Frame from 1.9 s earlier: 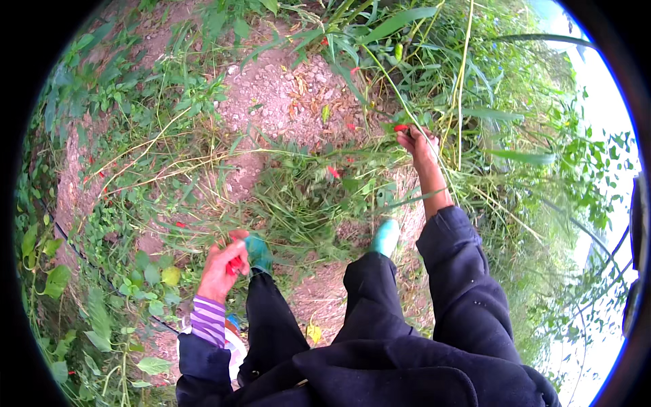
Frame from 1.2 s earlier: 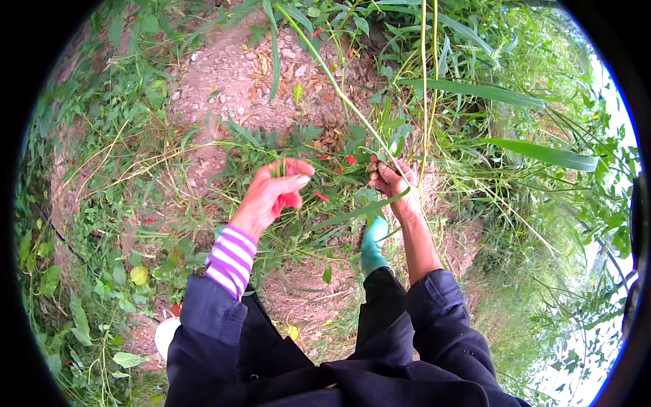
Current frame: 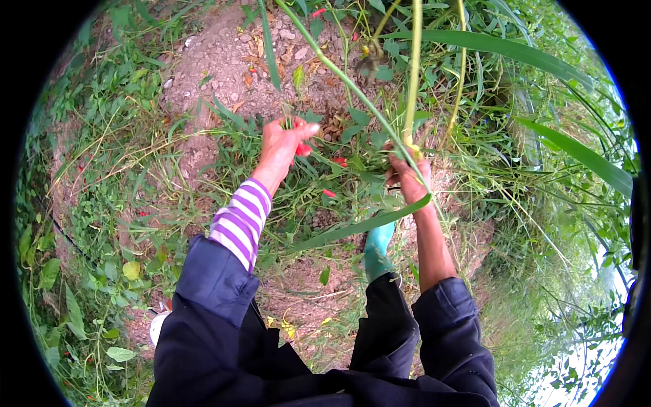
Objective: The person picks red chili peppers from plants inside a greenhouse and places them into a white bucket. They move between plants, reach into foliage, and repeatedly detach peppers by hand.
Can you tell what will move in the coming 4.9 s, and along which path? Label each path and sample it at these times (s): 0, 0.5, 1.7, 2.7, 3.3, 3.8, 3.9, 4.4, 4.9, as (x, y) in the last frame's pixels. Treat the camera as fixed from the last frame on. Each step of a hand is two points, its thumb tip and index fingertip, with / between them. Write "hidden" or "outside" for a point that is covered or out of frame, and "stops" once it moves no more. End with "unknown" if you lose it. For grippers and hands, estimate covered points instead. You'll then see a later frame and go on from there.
handful of red chili peppers: (302, 149) (341, 177) hidden (324, 325) (294, 228) (248, 246) (254, 243) (318, 262) (338, 287)
small leafy chili plant: (376, 163) (395, 177) (358, 181) (340, 148) (316, 182) (353, 184) (364, 181) (360, 187) (385, 214)
left hand: (315, 127)/(307, 125) (357, 169)/(355, 164) (361, 223)/(361, 213) (353, 307)/(353, 299) (312, 211)/(303, 203) (257, 229)/(262, 232) (260, 222)/(267, 224) (334, 236)/(337, 239) (350, 268)/(349, 271)
right hand: (391, 156)/(387, 149) (431, 157)/(420, 155) (361, 175)/(363, 172) (328, 167)/(330, 165) (320, 191)/(319, 185) (360, 177)/(357, 183) (378, 166)/(370, 172) (376, 174)/(365, 175) (406, 222)/(403, 216)

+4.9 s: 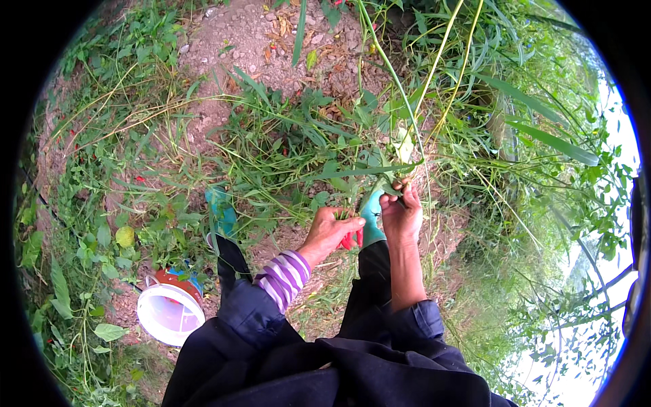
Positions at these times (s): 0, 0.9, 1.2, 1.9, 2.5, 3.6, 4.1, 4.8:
handful of red chili peppers: (351, 239) (245, 276) (162, 313) (167, 394) (159, 403) hidden hidden hidden
left hand: (364, 221)/(360, 225) (249, 256)/(248, 251) (145, 301)/(152, 302) (148, 393)/(150, 384) (157, 403)/(161, 399) (211, 392)/(213, 391) (165, 386)/(164, 387) (93, 326)/(95, 319)
right hand: (409, 185)/(406, 180) (238, 255)/(229, 234) (127, 292)/(118, 286) (75, 312)/(80, 311) (82, 302)/(84, 296) (104, 293)/(108, 291) (96, 260)/(101, 260) (103, 294)/(127, 307)

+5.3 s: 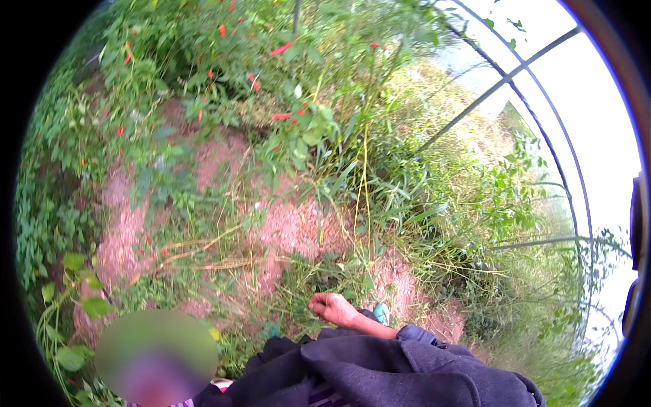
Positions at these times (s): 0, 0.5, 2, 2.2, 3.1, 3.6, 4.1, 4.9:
long forked chili branch: hidden hidden (348, 82) (352, 98) (318, 109) (321, 116) (320, 121) (290, 114)
right hand: (312, 305)/(312, 308) (318, 266)/(315, 263) (369, 75)/(373, 70) (372, 80)/(376, 74) (316, 101)/(320, 101) (327, 108)/(321, 112) (325, 116)/(323, 113) (294, 107)/(283, 113)

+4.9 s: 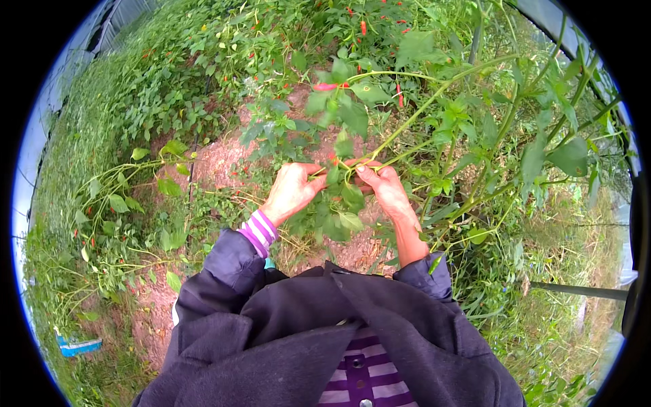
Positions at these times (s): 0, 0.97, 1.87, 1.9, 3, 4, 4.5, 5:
handful of red chili peppers: hidden hidden hidden hidden hidden (254, 213) (287, 209) (322, 205)
long forked chili branch: (351, 173) (361, 205) (325, 212) (326, 211) hidden (283, 200) (320, 196) (355, 203)
left hand: (324, 180)/(323, 170) (317, 187)/(312, 178) (330, 199)/(324, 192) (329, 196)/(324, 189) (305, 199)/(307, 194) (262, 209)/(260, 200) (269, 191)/(271, 181) (330, 214)/(327, 204)
right hand: (357, 168)/(347, 167) (348, 203)/(347, 196) (339, 205)/(341, 186) (339, 205)/(341, 184) (309, 184)/(305, 186) (289, 185)/(281, 195) (317, 194)/(316, 193) (347, 212)/(343, 207)

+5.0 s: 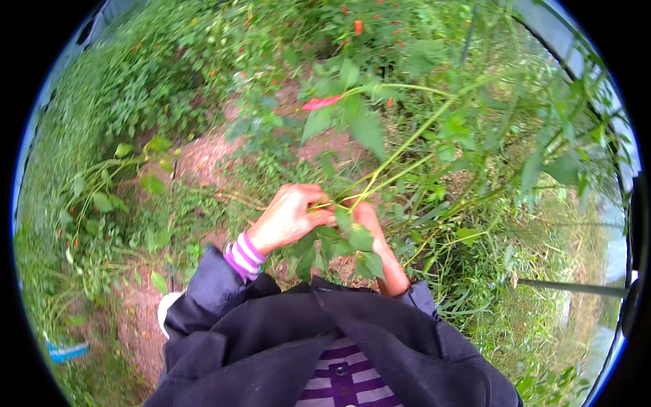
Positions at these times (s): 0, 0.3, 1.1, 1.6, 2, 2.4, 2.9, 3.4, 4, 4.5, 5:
handful of red chili peppers: (317, 207) (329, 205) (286, 129) (337, 99) (327, 133) (296, 182) (265, 235) (284, 305) (236, 219) (253, 267) (248, 251)
long forked chili branch: (351, 206) (363, 197) (385, 200) (365, 191) (365, 191) (365, 191) (365, 191) (365, 191) hidden hidden hidden
curved leafy chili twig: (356, 94) (356, 94) (356, 94) (371, 95) (372, 112) (393, 135) hidden hidden hidden hidden hidden
multi-stemmed leafy chili branch: hidden hidden hidden hidden hidden hidden hidden hidden (312, 239) (289, 271) (301, 275)
left hand: (326, 215)/(322, 206) (342, 213)/(336, 206) (301, 109)/(300, 106) (348, 103)/(357, 94) (344, 137)/(346, 124) (317, 113)/(332, 102) (278, 210)/(275, 218) (294, 301)/(298, 299) (248, 224)/(251, 219) (267, 266)/(266, 258) (262, 245)/(263, 238)
right hand: (339, 213)/(334, 208) (355, 207)/(356, 200) (374, 211)/(373, 216) (394, 138)/(386, 132) (371, 102)/(370, 107) (373, 134)/(375, 132) (376, 197)/(378, 193) (348, 160)/(352, 167) (306, 236)/(307, 225) (284, 261)/(295, 253) (299, 271)/(301, 257)

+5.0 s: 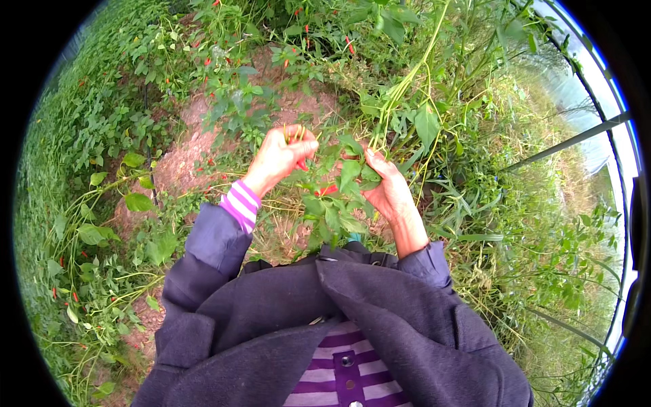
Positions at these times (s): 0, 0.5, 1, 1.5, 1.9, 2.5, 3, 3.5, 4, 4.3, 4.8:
handful of red chili peppers: (301, 161) (283, 180) (280, 163) (278, 147) (211, 286) hidden hidden hidden hidden hidden hidden
multi-stemmed leafy chili branch: (364, 163) (338, 166) (337, 172) (361, 168) hidden hidden hidden hidden hidden hidden hidden
dry yellow grass stalks: (227, 191) (227, 191) (227, 191) (227, 191) (227, 191) (227, 191) (227, 191) (227, 191) (207, 194) (216, 214) (225, 250)
left hand: (318, 144)/(314, 142) (306, 179)/(303, 176) (318, 190)/(317, 190) (281, 143)/(280, 143) (216, 281)/(213, 283) (173, 330)/(171, 332) (133, 302)/(133, 299) (224, 285)/(229, 285) (231, 236)/(225, 225) (239, 242)/(232, 231) (257, 258)/(255, 246)
right hand: (365, 154)/(356, 149) (340, 159)/(337, 153) (322, 172)/(320, 163) (355, 167)/(355, 159) (345, 182)/(353, 179) (247, 231)/(248, 227) (206, 275)/(209, 273) (233, 204)/(234, 205) (242, 204)/(244, 198) (246, 221)/(242, 222) (255, 200)/(259, 201)

